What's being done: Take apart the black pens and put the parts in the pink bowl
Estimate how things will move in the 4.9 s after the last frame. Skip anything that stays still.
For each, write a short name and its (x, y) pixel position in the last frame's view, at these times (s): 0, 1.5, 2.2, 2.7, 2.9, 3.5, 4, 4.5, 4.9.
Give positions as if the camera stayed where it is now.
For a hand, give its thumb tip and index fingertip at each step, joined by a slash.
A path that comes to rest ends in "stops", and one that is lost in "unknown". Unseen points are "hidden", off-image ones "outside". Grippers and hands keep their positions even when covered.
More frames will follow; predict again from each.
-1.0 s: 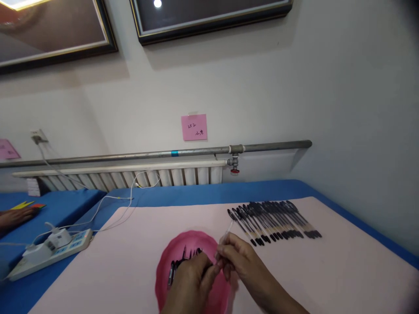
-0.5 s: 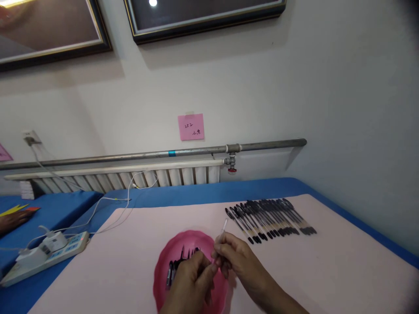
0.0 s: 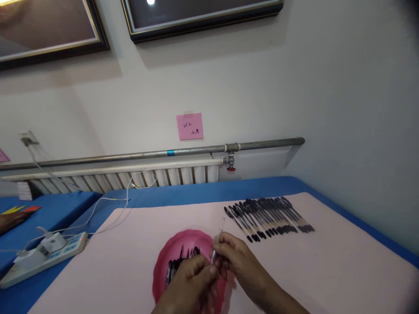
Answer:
clear pen barrel with black end plug: (216, 247) (197, 279) hidden hidden hidden hidden hidden hidden hidden
black pen with clear barrel: (237, 224) (237, 222) (196, 264) (204, 262) (200, 263) (196, 267) (196, 260) (196, 260) (196, 265)
left hand: (218, 260)/(217, 277) (196, 266)/(197, 277) (185, 231)/(187, 239) (173, 240)/(171, 250) (181, 236)/(186, 244) (183, 234)/(188, 236) (179, 232)/(186, 233) (179, 231)/(185, 232) (167, 226)/(170, 232)
right hand: (213, 244)/(215, 251) (243, 235)/(239, 237) (204, 276)/(205, 284) (206, 266)/(209, 277) (204, 271)/(206, 283) (200, 264)/(197, 280) (198, 270)/(207, 279) (197, 265)/(203, 271) (200, 271)/(206, 275)

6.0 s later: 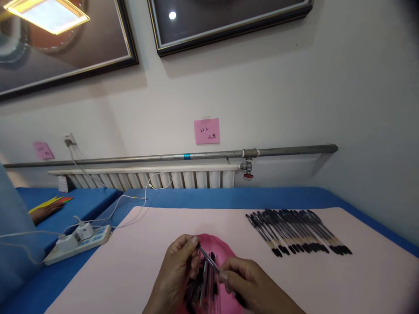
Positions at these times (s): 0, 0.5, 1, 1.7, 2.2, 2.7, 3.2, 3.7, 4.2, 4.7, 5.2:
black pen with clear barrel: (217, 270) (230, 268) (232, 262) (233, 260) (233, 250) (232, 252) (237, 254) (235, 252) (233, 253) (229, 247) (238, 243)
left hand: (197, 233)/(194, 248) (170, 222)/(168, 231) (203, 251)/(198, 249) (199, 253)/(190, 264) (231, 273)/(222, 281) (231, 265)/(233, 288) (230, 261)/(232, 283) (234, 268)/(232, 289) (235, 264)/(234, 285) (230, 259)/(229, 282) (223, 263)/(220, 290)
right hand: (220, 276)/(225, 286) (238, 278)/(239, 286) (240, 266)/(243, 274) (235, 260)/(235, 266) (230, 250)/(233, 258) (231, 250)/(229, 252) (231, 251)/(226, 234) (229, 248)/(234, 258) (228, 251)/(233, 253) (232, 247)/(229, 242) (231, 247)/(229, 244)

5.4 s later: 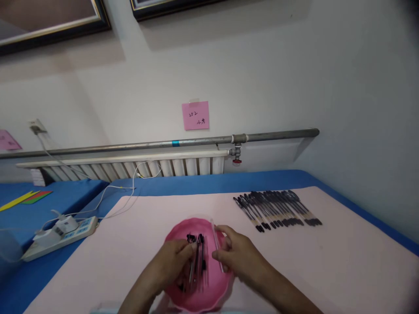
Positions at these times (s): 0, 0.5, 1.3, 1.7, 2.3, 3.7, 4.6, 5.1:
black pen with clear barrel: (217, 245) (210, 261) hidden hidden hidden hidden hidden hidden
black pen with clear barrel: (247, 215) (247, 212) (198, 245) (203, 262) (208, 254) (202, 249) (218, 232) (199, 246)
left hand: (197, 241)/(192, 260) (180, 257)/(181, 259) (186, 216)/(186, 228) (167, 210)/(173, 215) (191, 224)/(193, 235) (185, 219)/(191, 221) (190, 228)/(186, 239) (194, 223)/(198, 230)
right hand: (217, 253)/(212, 229) (249, 223)/(244, 226) (212, 259)/(206, 257) (216, 277)/(216, 277) (217, 264)/(218, 269) (208, 256)/(212, 253) (220, 231)/(225, 240) unknown

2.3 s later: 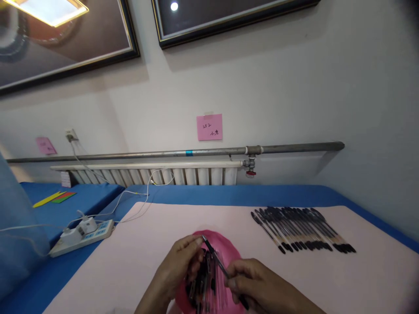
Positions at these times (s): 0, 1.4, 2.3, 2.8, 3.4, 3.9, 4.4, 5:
black pen with clear barrel: (225, 271) (219, 265) (234, 248) (216, 262) (231, 257) (219, 268) (235, 262) (212, 253)
left hand: (204, 237)/(206, 249) (199, 231)/(204, 234) (203, 241)/(198, 253) (208, 236)/(210, 244) (197, 235)/(188, 251) (201, 231)/(206, 239) (212, 248)/(203, 262) (206, 235)/(208, 243)
right hand: (231, 284)/(233, 290) (222, 273)/(226, 271) (234, 247)/(239, 258) unknown

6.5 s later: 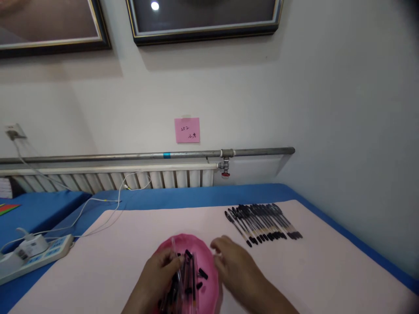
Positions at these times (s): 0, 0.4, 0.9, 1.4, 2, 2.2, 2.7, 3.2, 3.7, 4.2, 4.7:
black pen with clear barrel: (177, 264) (184, 280) hidden hidden hidden hidden hidden hidden hidden hidden hidden
black pen with clear barrel: (238, 229) (236, 231) (191, 271) (206, 265) (194, 275) (194, 276) (191, 269) (190, 273) (198, 266) (199, 256) (191, 272)
left hand: (184, 255)/(174, 266) (186, 270)/(182, 281) (179, 237)/(184, 242) (185, 255)/(175, 269) (181, 243)/(189, 245) (181, 243)/(188, 246) (173, 237)/(181, 237) (173, 236)/(180, 237) (169, 234)/(169, 243) (180, 244)/(179, 242) (176, 237)/(180, 242)
right hand: (221, 253)/(211, 251) (247, 239)/(238, 237) (200, 280)/(196, 285) (206, 263)/(211, 272) (197, 278)/(200, 289) (197, 280)/(201, 287) (192, 281)/(200, 279) (194, 266)/(193, 273) (200, 269)/(203, 276) (201, 255)/(205, 266) (193, 267)/(197, 282)

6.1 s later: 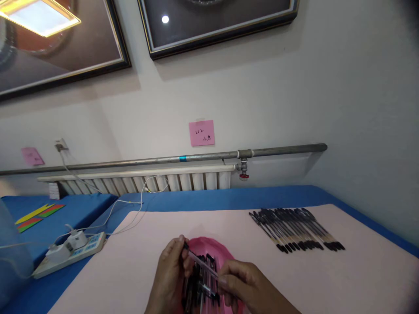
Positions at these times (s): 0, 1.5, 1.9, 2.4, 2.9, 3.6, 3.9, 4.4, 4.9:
black pen with clear barrel: (211, 271) (216, 269) (208, 263) (207, 264) (205, 260) (202, 258) (200, 257) (198, 254) (205, 281)
left hand: (183, 234)/(185, 248) (206, 250)/(209, 262) (197, 244)/(201, 252) (198, 243)/(202, 252) (196, 241)/(199, 254) (194, 239)/(195, 250) (193, 239)/(195, 250) (192, 239)/(192, 253) (210, 265)/(203, 278)
right hand: (217, 277)/(223, 291) (223, 268)/(222, 284) (222, 273)/(224, 295) (218, 270)/(220, 298) (216, 260)/(211, 285) (214, 282)/(220, 286) (217, 267)/(220, 286) (221, 287)/(222, 292) (266, 237)/(257, 233)

